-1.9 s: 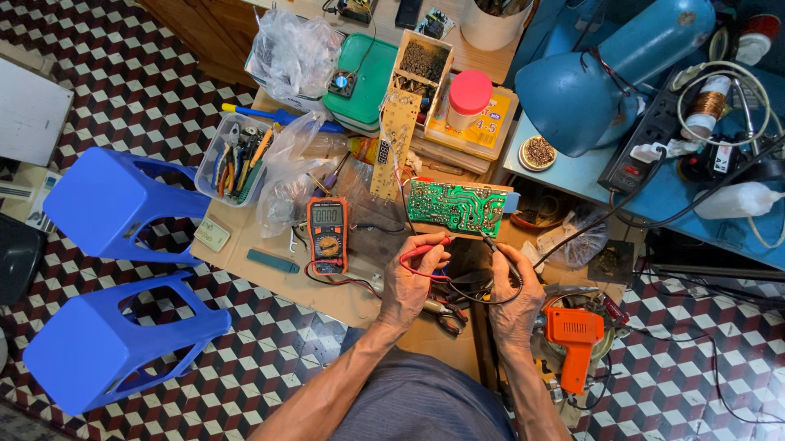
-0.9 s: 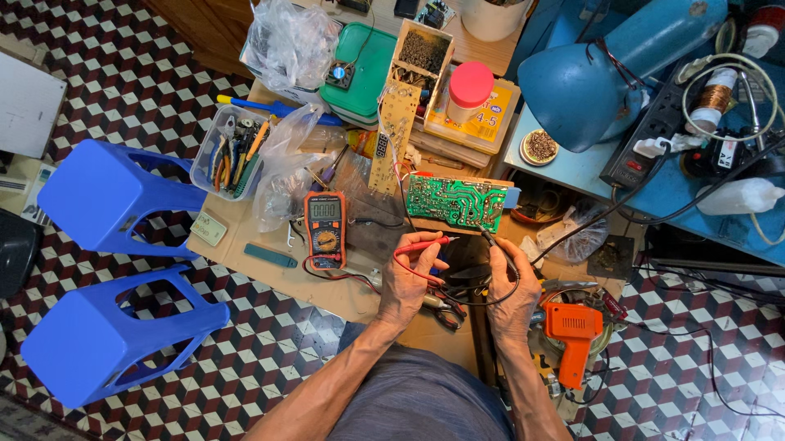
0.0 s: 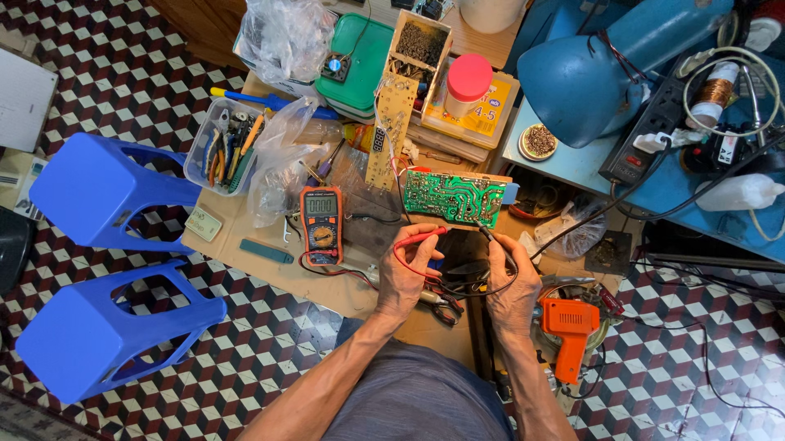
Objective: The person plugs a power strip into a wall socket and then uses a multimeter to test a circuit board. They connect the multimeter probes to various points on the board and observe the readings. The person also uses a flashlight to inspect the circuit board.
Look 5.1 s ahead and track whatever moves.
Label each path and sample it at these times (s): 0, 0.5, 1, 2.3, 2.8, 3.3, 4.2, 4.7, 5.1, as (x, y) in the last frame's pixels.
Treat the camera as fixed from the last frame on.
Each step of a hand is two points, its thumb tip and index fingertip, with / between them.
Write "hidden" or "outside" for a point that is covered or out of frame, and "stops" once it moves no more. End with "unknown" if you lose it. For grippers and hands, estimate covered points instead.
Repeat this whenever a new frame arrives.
left hand: (434, 240)/(434, 229) (438, 236)/(439, 225) (441, 235)/(441, 224) (449, 234)/(445, 224) (450, 234)/(446, 225) (449, 233)/(445, 224) (443, 233)/(440, 226) stops

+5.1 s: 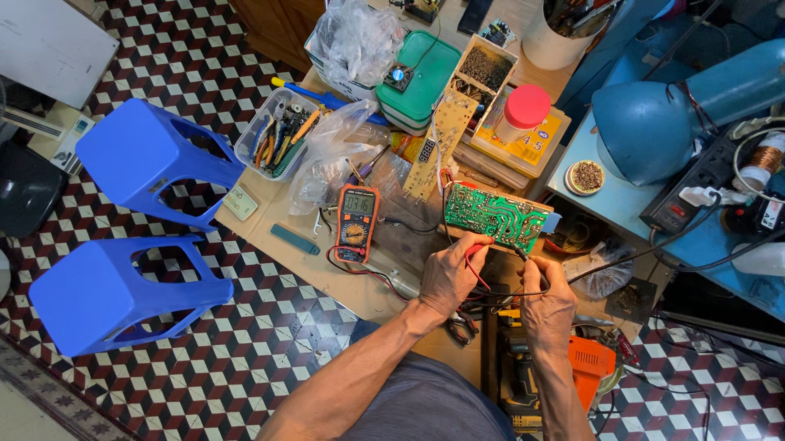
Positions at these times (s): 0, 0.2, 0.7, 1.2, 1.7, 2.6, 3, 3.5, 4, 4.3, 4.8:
red multimeter probe: (473, 249) (473, 249) (475, 249) (476, 250) (477, 252) (478, 254) (474, 257) (466, 332) (478, 351) (483, 349) (447, 308)
black multimeter probe: (525, 260) (525, 258) (526, 259) (526, 260) (527, 260) (527, 261) (532, 270) (499, 310) (480, 323) (470, 331) (450, 305)
left hand: (487, 247)/(485, 240) (487, 248)/(483, 240) (488, 250)/(485, 240) (488, 250)/(485, 240) (490, 250)/(485, 241) (490, 253)/(487, 244) (484, 258)/(483, 245) (472, 332)/(481, 310) (463, 363)/(493, 343) (426, 346)/(456, 309) (343, 243)/(340, 239)
right hand: (530, 264)/(527, 263) (530, 263)/(528, 262) (529, 264)/(527, 262) (531, 262)/(527, 262) (530, 263)/(528, 261) (530, 263)/(528, 261) (537, 278)/(538, 270) (495, 331)/(479, 318) (494, 358)/(486, 346) (485, 352)/(479, 342) (440, 308)/(438, 302)

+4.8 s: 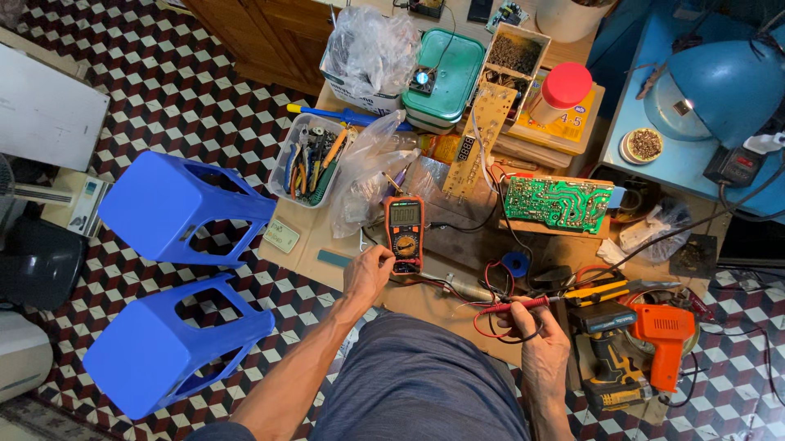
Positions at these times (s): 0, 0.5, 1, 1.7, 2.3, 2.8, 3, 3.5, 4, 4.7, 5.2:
red multimeter probe: (525, 304) (526, 307) (521, 313) (508, 308) (503, 309) (508, 309) (513, 315) (521, 318) stops
black multimeter probe: (527, 300) (533, 303) (529, 307) (538, 300) (535, 304) (538, 307) (544, 316) (547, 315) hidden hidden hidden
black power cord: (515, 240) (515, 240) (515, 240) (515, 240) (515, 240) (519, 265) (526, 249) (510, 241) (502, 230) (521, 216) (547, 194)
left hand: (395, 257)/(391, 253) (412, 248)/(404, 241) (413, 245)/(404, 242) (412, 248)/(402, 245) (412, 248)/(403, 244) (508, 265)/(504, 258) (525, 250)/(519, 249) (504, 246)/(500, 245) (483, 243)/(480, 240) (482, 241)/(482, 234) (497, 227)/(496, 217)
right hand: (519, 306)/(512, 299) (523, 311)/(511, 305) (520, 315)/(511, 308) (508, 309)/(500, 308) (506, 312)/(496, 312) (507, 313)/(499, 310) (513, 317)/(505, 314) (521, 318)/(512, 322) (612, 275)/(600, 274) (614, 190)/(596, 204) (618, 204)/(608, 209)

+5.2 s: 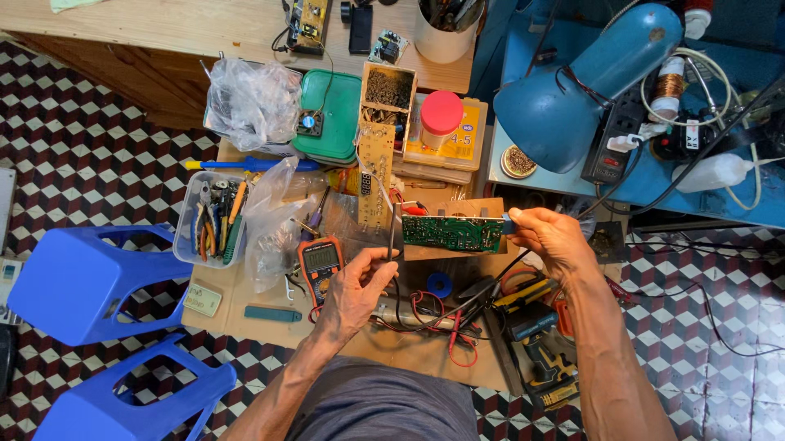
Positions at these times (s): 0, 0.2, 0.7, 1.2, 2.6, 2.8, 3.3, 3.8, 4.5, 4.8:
black power cord: (390, 257) (386, 258) (375, 281) (371, 299) (394, 270) (394, 271) (395, 272) (400, 279) (403, 291) (403, 291)
left hand: (392, 268)/(394, 255) (390, 270)/(392, 255) (379, 294)/(380, 281) (377, 311)/(376, 302) (403, 282)/(397, 283) (402, 282)/(397, 283) (403, 283)/(398, 284) (404, 293)/(401, 294) (406, 302)/(401, 303) (407, 303)/(401, 301)
right hand: (517, 212)/(512, 216) (526, 216)/(520, 216) (525, 243)/(526, 225) (521, 253)/(524, 242) (499, 267)/(510, 244) (501, 268)/(511, 245) (502, 271)/(512, 247) (514, 271)/(521, 248) stops

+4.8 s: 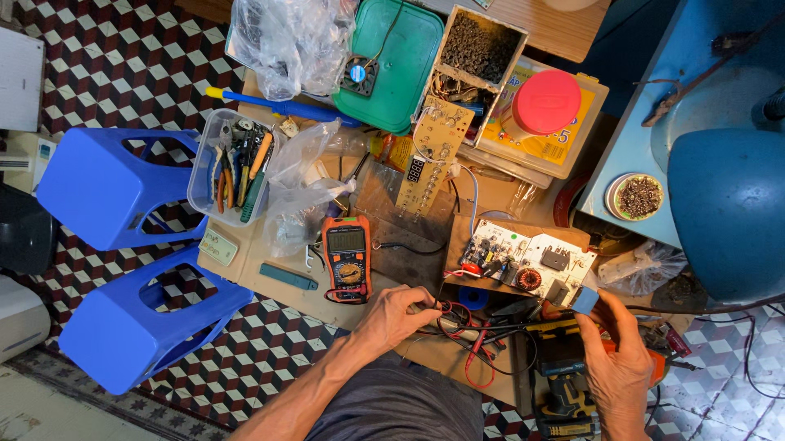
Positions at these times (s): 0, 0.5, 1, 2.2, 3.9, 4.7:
green and white circuit board: (526, 263) (531, 269) (530, 267) (529, 267) (556, 253) (556, 253)
black power cord: (437, 305) (436, 306) (435, 304) (437, 302) (476, 288) (476, 288)
right hand: (582, 318)/(603, 293) (583, 325)/(605, 300) (584, 325)/(607, 300) (583, 322)/(607, 296) outside outside

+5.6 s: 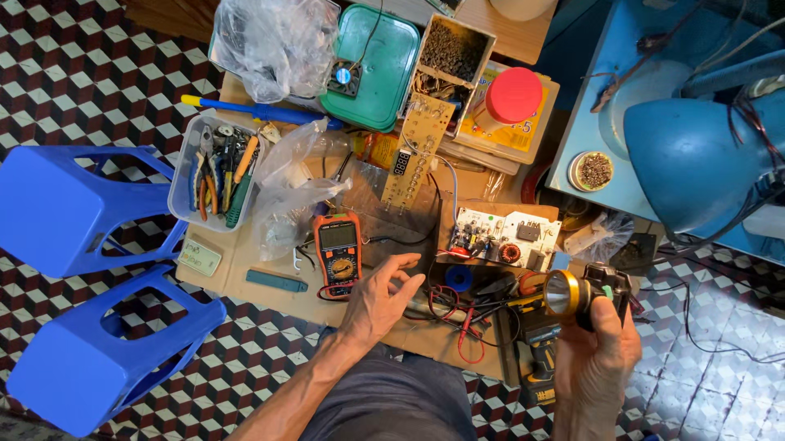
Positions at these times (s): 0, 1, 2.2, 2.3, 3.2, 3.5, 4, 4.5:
black flashlight with gold rim and white label: (591, 296) (507, 231) (513, 266) (509, 268) (556, 308) (538, 318) (538, 321) (538, 314)
black power cord: (428, 276) (424, 263) (427, 270) (428, 270) (433, 275) (440, 274) (437, 267) (441, 260)
left hand: (420, 281)/(413, 256) (425, 268)/(420, 261) (428, 278)/(420, 273) (429, 279)/(421, 273) (434, 285)/(423, 277) (441, 285)/(429, 278) (443, 277)/(432, 272) (443, 269)/(433, 262)
right hand: (606, 303)/(600, 276) (478, 244)/(532, 196) (484, 270)/(540, 234) (483, 273)/(535, 235) (524, 306)/(602, 282) (504, 319)/(576, 294) (508, 321)/(574, 298) (504, 315)/(574, 290)

